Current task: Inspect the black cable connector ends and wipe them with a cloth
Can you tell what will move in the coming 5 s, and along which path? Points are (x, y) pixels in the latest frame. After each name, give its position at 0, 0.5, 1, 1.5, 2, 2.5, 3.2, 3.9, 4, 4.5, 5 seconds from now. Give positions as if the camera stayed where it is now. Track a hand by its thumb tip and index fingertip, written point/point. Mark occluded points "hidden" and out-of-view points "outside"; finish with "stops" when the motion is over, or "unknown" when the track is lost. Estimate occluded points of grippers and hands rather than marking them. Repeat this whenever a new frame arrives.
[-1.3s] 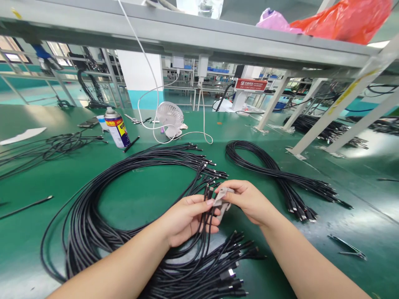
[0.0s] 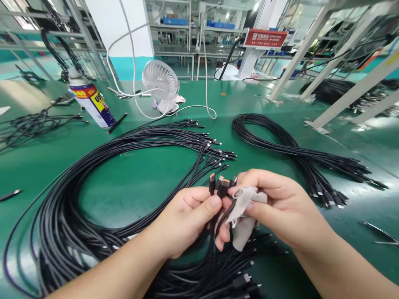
grey wiping cloth: (244, 212) (250, 223) (236, 192) (248, 179) (235, 201) (248, 176) (228, 194) (231, 184) (232, 181) (228, 202) (224, 190)
small bunch of black cables: (219, 198) (222, 206) (217, 197) (210, 194) (207, 196) (208, 194) (205, 193) (207, 193) stops
left hand: (227, 199)/(234, 215) (231, 218)/(231, 227) (235, 203)/(229, 212) (234, 201)/(219, 204) (230, 201)/(218, 203) (230, 200)/(217, 201) (228, 202)/(221, 202) (231, 201)/(219, 202) (232, 201)/(220, 202) (235, 199)/(222, 209) (237, 198)/(224, 206)
right hand: (236, 202)/(242, 207) (249, 213)/(236, 228) (235, 184)/(233, 198) (250, 168)/(243, 180) (226, 184)/(227, 193) (248, 167)/(244, 174) (223, 193)/(220, 198) (231, 184)/(241, 166) (232, 179)/(239, 173) (227, 186)/(221, 185) (230, 179)/(227, 191)

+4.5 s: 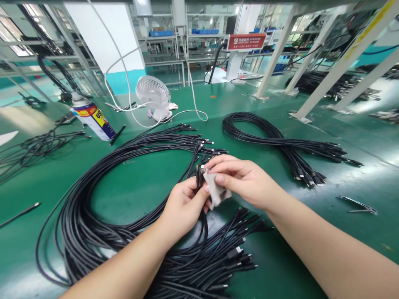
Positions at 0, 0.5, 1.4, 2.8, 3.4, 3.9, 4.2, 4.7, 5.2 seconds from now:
grey wiping cloth: (216, 188) (213, 180) (218, 189) (221, 180) (221, 189) (220, 190) (223, 186) (218, 181) (219, 173)
small bunch of black cables: (201, 184) (202, 183) (205, 188) (209, 188) (203, 184) (197, 180) (201, 184) stops
left hand: (221, 184)/(214, 196) (222, 184)/(215, 194) (223, 197)/(219, 197) (225, 194)/(224, 201) (222, 190)/(218, 192) (217, 180)/(216, 189) (222, 186)/(218, 196) (221, 184)/(221, 194) (221, 185)/(216, 198)
right hand: (213, 175)/(209, 175) (217, 170)/(215, 180) (213, 176)/(215, 182) (209, 174)/(214, 174) (209, 180)/(214, 181) (211, 175)/(211, 178) (213, 180)/(218, 182) (217, 168)/(225, 180) (225, 160)/(225, 171)

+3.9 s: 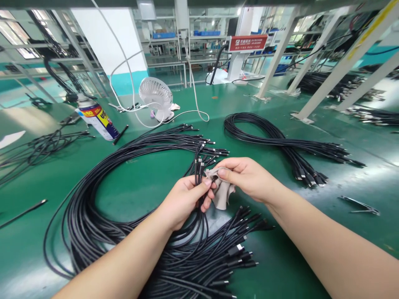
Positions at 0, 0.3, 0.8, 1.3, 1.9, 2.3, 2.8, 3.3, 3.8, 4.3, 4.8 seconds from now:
grey wiping cloth: (221, 189) (225, 186) (220, 181) (222, 173) (224, 177) (229, 204) (224, 190) (224, 193) (227, 192) (225, 192) (227, 195)
left hand: (219, 180)/(217, 189) (224, 185)/(220, 196) (223, 183)/(222, 194) (223, 185)/(218, 198) (218, 186)/(216, 201) (219, 186)/(217, 203) (225, 189)/(214, 186) (231, 198)/(221, 195) (228, 192)/(216, 193) (227, 190)/(217, 199) (221, 194)/(216, 197)
right hand: (213, 174)/(213, 178) (215, 180)/(219, 182) (219, 169)/(226, 180) (226, 160)/(226, 171) (218, 163)/(222, 178) (212, 183)/(215, 189) (213, 181)/(220, 181) (213, 184)/(223, 187) (214, 186)/(218, 188) (215, 180)/(220, 183) (212, 190)/(218, 188)

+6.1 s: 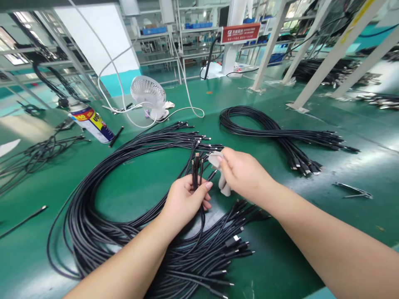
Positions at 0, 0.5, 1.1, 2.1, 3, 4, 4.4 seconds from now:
grey wiping cloth: (220, 170) (242, 149) (251, 149) stops
small bunch of black cables: (198, 178) (197, 178) (235, 205) (237, 201) stops
small bunch of black cables: hidden (195, 150) (195, 150) (187, 169) (167, 166) (121, 156) (127, 156)
black tweezers: hidden (250, 178) hidden (227, 161) (229, 152) stops
left hand: (216, 182)/(208, 187) (216, 179)/(212, 187) (236, 224)/(243, 202) (184, 177)/(183, 181) (176, 157)/(174, 167) (151, 171)/(140, 174) (155, 173)/(141, 171)
right hand: (220, 160)/(223, 168) (241, 146)/(242, 142) (230, 170)/(231, 170) (230, 161)/(232, 163) (231, 153)/(233, 154) (229, 152)/(234, 157) (228, 152)/(234, 157)

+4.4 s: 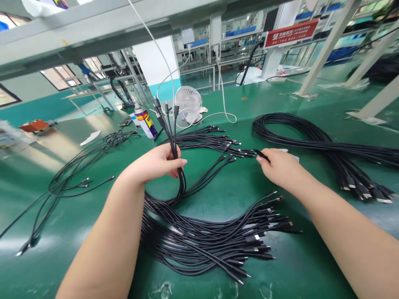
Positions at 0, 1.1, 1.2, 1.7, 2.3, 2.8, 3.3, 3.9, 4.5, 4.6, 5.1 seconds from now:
small bunch of black cables: (174, 146) (148, 134) (183, 139) (249, 176) (243, 178) (236, 178) (233, 180) (233, 179) (232, 178) (232, 178) (233, 183)
black tweezers: (262, 156) (264, 152) (264, 149) (304, 152) (271, 160) (258, 163) (264, 164) (260, 161) (257, 166) (256, 167) (250, 173)
left hand: (191, 163)/(180, 160) (161, 104)/(161, 130) (198, 124)/(196, 149) (266, 188)/(257, 200) (264, 189)/(261, 197) (263, 183)/(260, 203) (265, 187)/(264, 192) (258, 185)/(259, 195) (253, 181)/(254, 193) (253, 185)/(258, 201) (254, 187)/(257, 202)
right hand: (259, 157)/(265, 163) (257, 153)/(265, 161) (251, 153)/(257, 160) (251, 160)/(240, 151) (242, 164)/(231, 163) (238, 169)/(223, 162) (238, 177)/(235, 175) (241, 163)/(240, 163) (236, 166)/(227, 160) (235, 170)/(224, 161) (234, 176)/(222, 173)

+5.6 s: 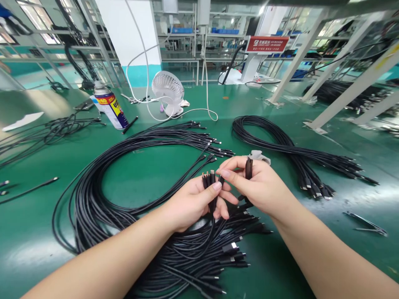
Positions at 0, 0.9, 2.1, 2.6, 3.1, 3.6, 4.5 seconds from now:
small bunch of black cables: (212, 185) (207, 180) (206, 181) (205, 180) (206, 181) stops
black tweezers: (249, 170) hidden hidden hidden (239, 173) (240, 174) (235, 174)
left hand: (229, 182)/(229, 191) (222, 179)/(227, 191) (226, 181)/(219, 189) (223, 179)/(221, 185) (225, 180)/(224, 188) (229, 183)/(224, 191) (228, 184)/(222, 191)
right hand: (219, 170)/(224, 179) (235, 177)/(223, 177) (235, 176)/(222, 172) (236, 176)/(222, 170) (227, 172)/(220, 176) (227, 173)/(224, 181) (223, 173)/(224, 181)

